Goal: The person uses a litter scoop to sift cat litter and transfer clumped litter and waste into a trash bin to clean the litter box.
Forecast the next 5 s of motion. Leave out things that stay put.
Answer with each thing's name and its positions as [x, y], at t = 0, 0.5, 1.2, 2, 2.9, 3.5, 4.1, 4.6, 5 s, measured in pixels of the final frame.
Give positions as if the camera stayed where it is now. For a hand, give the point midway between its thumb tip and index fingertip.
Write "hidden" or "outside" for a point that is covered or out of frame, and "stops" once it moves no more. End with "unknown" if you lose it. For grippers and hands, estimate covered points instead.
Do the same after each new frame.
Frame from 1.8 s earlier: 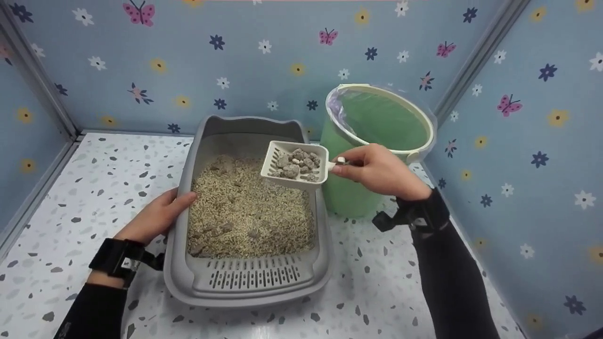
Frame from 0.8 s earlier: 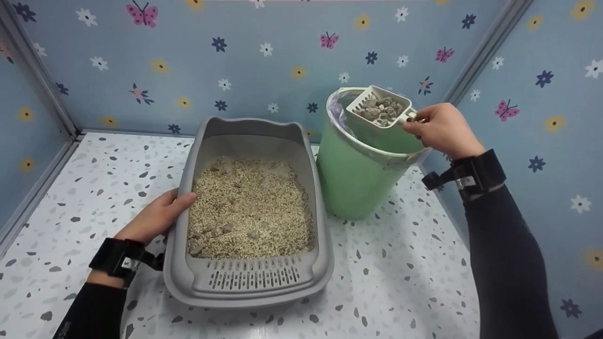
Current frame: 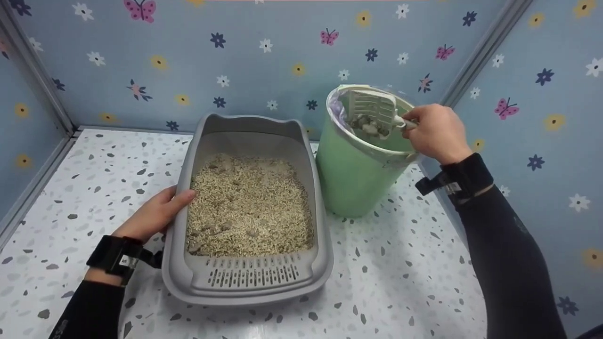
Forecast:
white slotted litter scoop: [376, 112] [372, 114] [314, 119] [232, 154] [231, 170] [247, 200] [221, 191] [217, 202] [216, 217]
right hand: [396, 124] [400, 126] [338, 135] [251, 156] [244, 173] [271, 207] [247, 197] [239, 196] [240, 199]

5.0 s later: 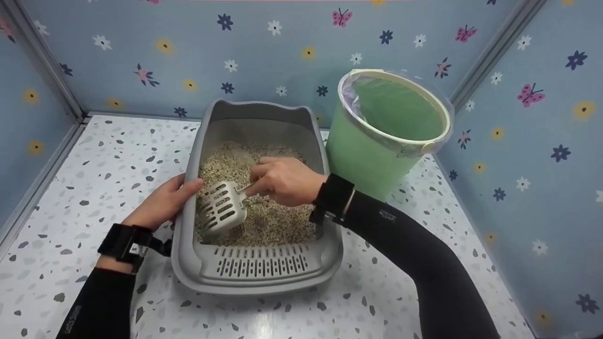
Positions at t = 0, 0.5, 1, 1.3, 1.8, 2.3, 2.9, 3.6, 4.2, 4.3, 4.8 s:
white slotted litter scoop: [224, 205] [262, 189] [236, 215] [258, 194] [274, 182] [262, 183] [268, 166] [289, 181] stops
right hand: [249, 188] [281, 170] [260, 186] [282, 170] [296, 165] [286, 176] [294, 164] [308, 165] [284, 144] [287, 142] [295, 149]

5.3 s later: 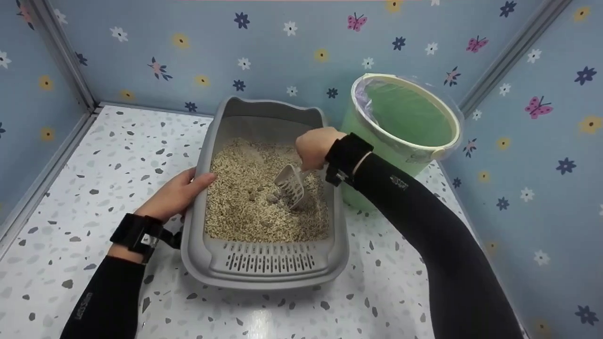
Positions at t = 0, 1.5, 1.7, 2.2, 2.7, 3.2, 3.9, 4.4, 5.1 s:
white slotted litter scoop: [294, 186] [255, 187] [254, 187] [244, 185] [240, 184] [236, 183] [234, 183] [234, 182] [251, 157]
bunch of gray litter clumps: [280, 197] [256, 187] [256, 187] [248, 185] [244, 185] [241, 182] [239, 181] [239, 181] [256, 156]
right hand: [305, 166] [267, 182] [267, 183] [258, 182] [254, 182] [255, 182] [256, 181] [256, 180] [275, 165]

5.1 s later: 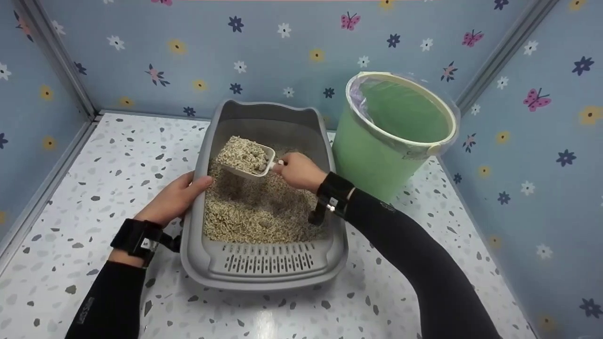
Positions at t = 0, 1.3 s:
white slotted litter scoop: [249, 159] [294, 172]
bunch of gray litter clumps: [253, 158] [298, 171]
right hand: [273, 166] [315, 171]

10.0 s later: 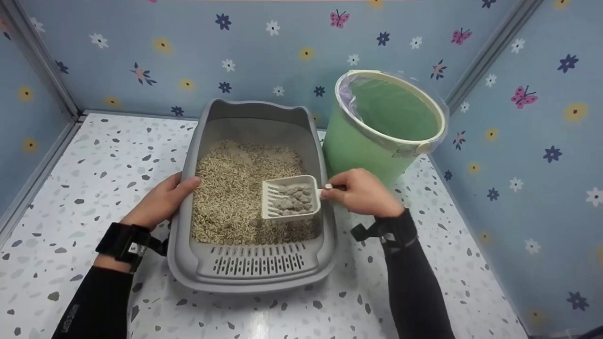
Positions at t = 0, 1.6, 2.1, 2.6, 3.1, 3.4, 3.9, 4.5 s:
white slotted litter scoop: [293, 198] [287, 200] [283, 195] [342, 122] [396, 87] [400, 90] [404, 94] [397, 95]
bunch of gray litter clumps: [293, 199] [286, 200] [283, 196] [340, 123] [395, 89] [399, 92] [401, 100] hidden
right hand: [316, 193] [307, 194] [309, 189] [373, 132] [418, 106] [416, 110] [425, 108] [433, 104]

